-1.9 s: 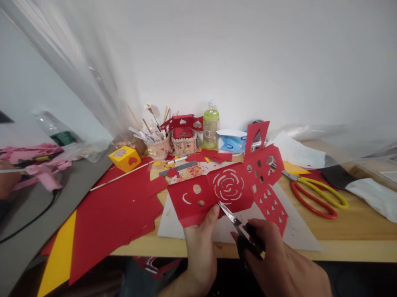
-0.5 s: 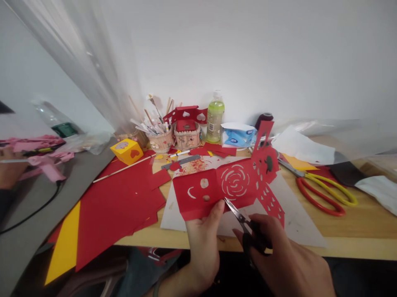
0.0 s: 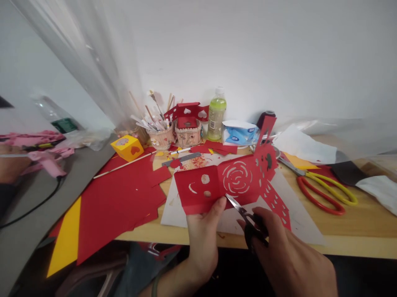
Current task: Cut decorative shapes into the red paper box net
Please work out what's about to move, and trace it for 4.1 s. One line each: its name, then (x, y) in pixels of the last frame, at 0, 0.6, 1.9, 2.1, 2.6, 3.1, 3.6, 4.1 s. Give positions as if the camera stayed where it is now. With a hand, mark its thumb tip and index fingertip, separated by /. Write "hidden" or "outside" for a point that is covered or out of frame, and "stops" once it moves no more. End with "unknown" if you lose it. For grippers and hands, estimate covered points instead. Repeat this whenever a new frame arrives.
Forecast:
red paper box net with cutouts: (244, 177) (240, 176) (222, 181) (223, 190) (243, 180) (242, 199) (244, 206) (245, 209)
black-handled scissors: (247, 218) (247, 216) (244, 193) (244, 190) (287, 191) (247, 181) (255, 172) (253, 167)
left hand: (221, 193)/(206, 177) (221, 191)/(208, 177) (230, 195)/(229, 185) (233, 199)/(236, 194) (226, 184)/(223, 181) (231, 182)/(231, 184) (228, 181)/(228, 187) (230, 182)/(227, 192)
right hand: (262, 229)/(253, 214) (257, 225)/(255, 214) (247, 197)/(242, 181) (249, 197)/(243, 181) (261, 191)/(270, 174) (251, 179)/(246, 163) (258, 179)/(249, 160) (256, 175)/(255, 155)

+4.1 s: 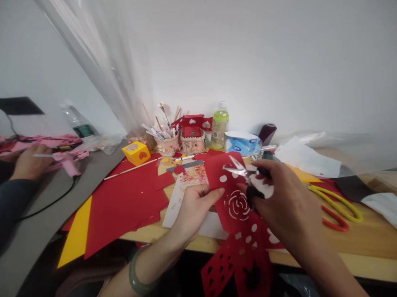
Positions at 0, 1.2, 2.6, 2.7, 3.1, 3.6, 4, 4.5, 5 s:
red paper box net with cutouts: (241, 214) (236, 219) (232, 199) stops
black-handled scissors: (248, 176) (282, 166) (263, 186) (263, 186) (263, 186) (264, 190) (276, 175) stops
dark green utility knife: (268, 156) (268, 156) (267, 164) (268, 165) (274, 163) (283, 172) (304, 159) (268, 163) (272, 165)
left hand: (228, 188)/(225, 198) (224, 186)/(223, 192) (227, 211)/(225, 196) (228, 216)/(225, 199) (226, 218)/(225, 199) (222, 218)/(224, 201) (222, 218)/(224, 201) (219, 212)/(226, 209) (215, 208)/(225, 209)
right hand: (253, 184)/(251, 165) (268, 175)/(284, 159) (265, 162)/(277, 170) (270, 167)/(277, 168) (274, 160)/(278, 160) (289, 167)/(288, 173) (306, 158)/(296, 163) (264, 171)/(270, 169) (252, 177)/(256, 178)

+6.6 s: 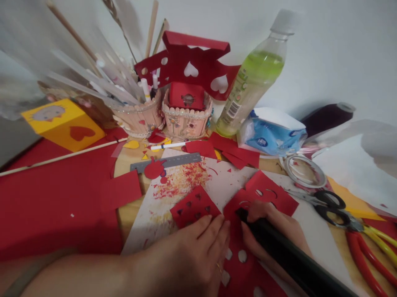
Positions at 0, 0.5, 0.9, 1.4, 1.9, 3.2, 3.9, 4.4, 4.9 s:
red paper box net with cutouts: (235, 238) (235, 238) (235, 238) (235, 238) (235, 238) (235, 238) (235, 238) (230, 231) (229, 231)
dark green utility knife: (288, 256) (296, 248) (279, 248) (278, 241) (271, 238) hidden (250, 244) (264, 249) (261, 249)
left hand: (225, 263)/(230, 238) (225, 250)/(231, 234) (224, 245)/(230, 222) (226, 244)/(230, 222) (225, 242)/(232, 220) (221, 242)/(230, 221) (224, 242)/(230, 220) (224, 239)/(231, 224) (223, 237)/(230, 222)
right hand: (245, 220)/(252, 225) (247, 212)/(252, 214) (241, 216)/(248, 219) (244, 213)/(253, 219) (241, 214)/(250, 216) unknown

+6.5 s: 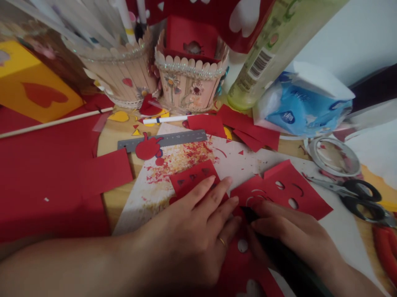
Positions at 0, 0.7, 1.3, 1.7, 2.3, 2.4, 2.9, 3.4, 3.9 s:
dark green utility knife: (284, 257) (284, 264) (292, 272) (329, 268) outside outside (372, 259) (363, 260) (355, 256)
left hand: (230, 237)/(242, 215) (230, 239)/(242, 216) (231, 237)/(240, 217) (226, 239)/(239, 218) (217, 226)/(238, 214) (218, 225)/(238, 212) (218, 223)/(239, 210) (216, 220)/(244, 210) (218, 220)/(244, 208)
right hand: (252, 224)/(264, 248) (259, 228)/(262, 251) (263, 240)/(260, 254) unknown

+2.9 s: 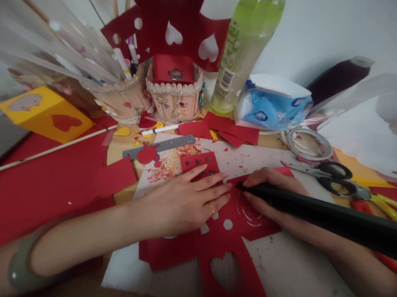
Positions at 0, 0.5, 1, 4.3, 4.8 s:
dark green utility knife: (319, 214) (316, 218) (311, 216) (285, 228) (301, 230)
left hand: (211, 211)/(228, 198) (209, 208)/(232, 197) (210, 208)/(232, 196) (227, 194)/(218, 197) (227, 191)/(232, 183)
right hand: (246, 191)/(246, 190) (249, 194)/(246, 193) (249, 194)/(248, 193) (246, 202)/(251, 208) (248, 201)/(246, 197)

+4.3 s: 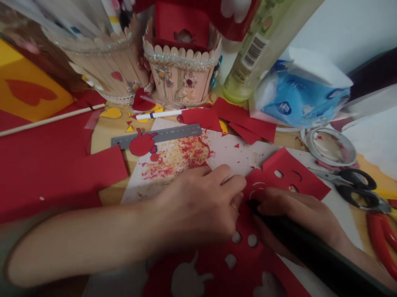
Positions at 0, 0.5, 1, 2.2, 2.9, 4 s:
red paper box net with cutouts: (245, 223) (243, 218) (242, 218) (246, 227) (239, 230) (231, 199)
dark green utility knife: (310, 252) (333, 257) (324, 262) (336, 277) (332, 272) (359, 270)
left hand: (236, 200)/(225, 201) (237, 196)/(242, 186) (238, 197)/(240, 191) (241, 216)/(239, 202) (228, 218)/(245, 211) (249, 281)/(260, 240)
right hand: (257, 210)/(266, 220) (261, 209)/(260, 205) (256, 209)/(264, 214) (260, 217)/(265, 223) (257, 213)/(267, 220) (262, 215)/(267, 212)

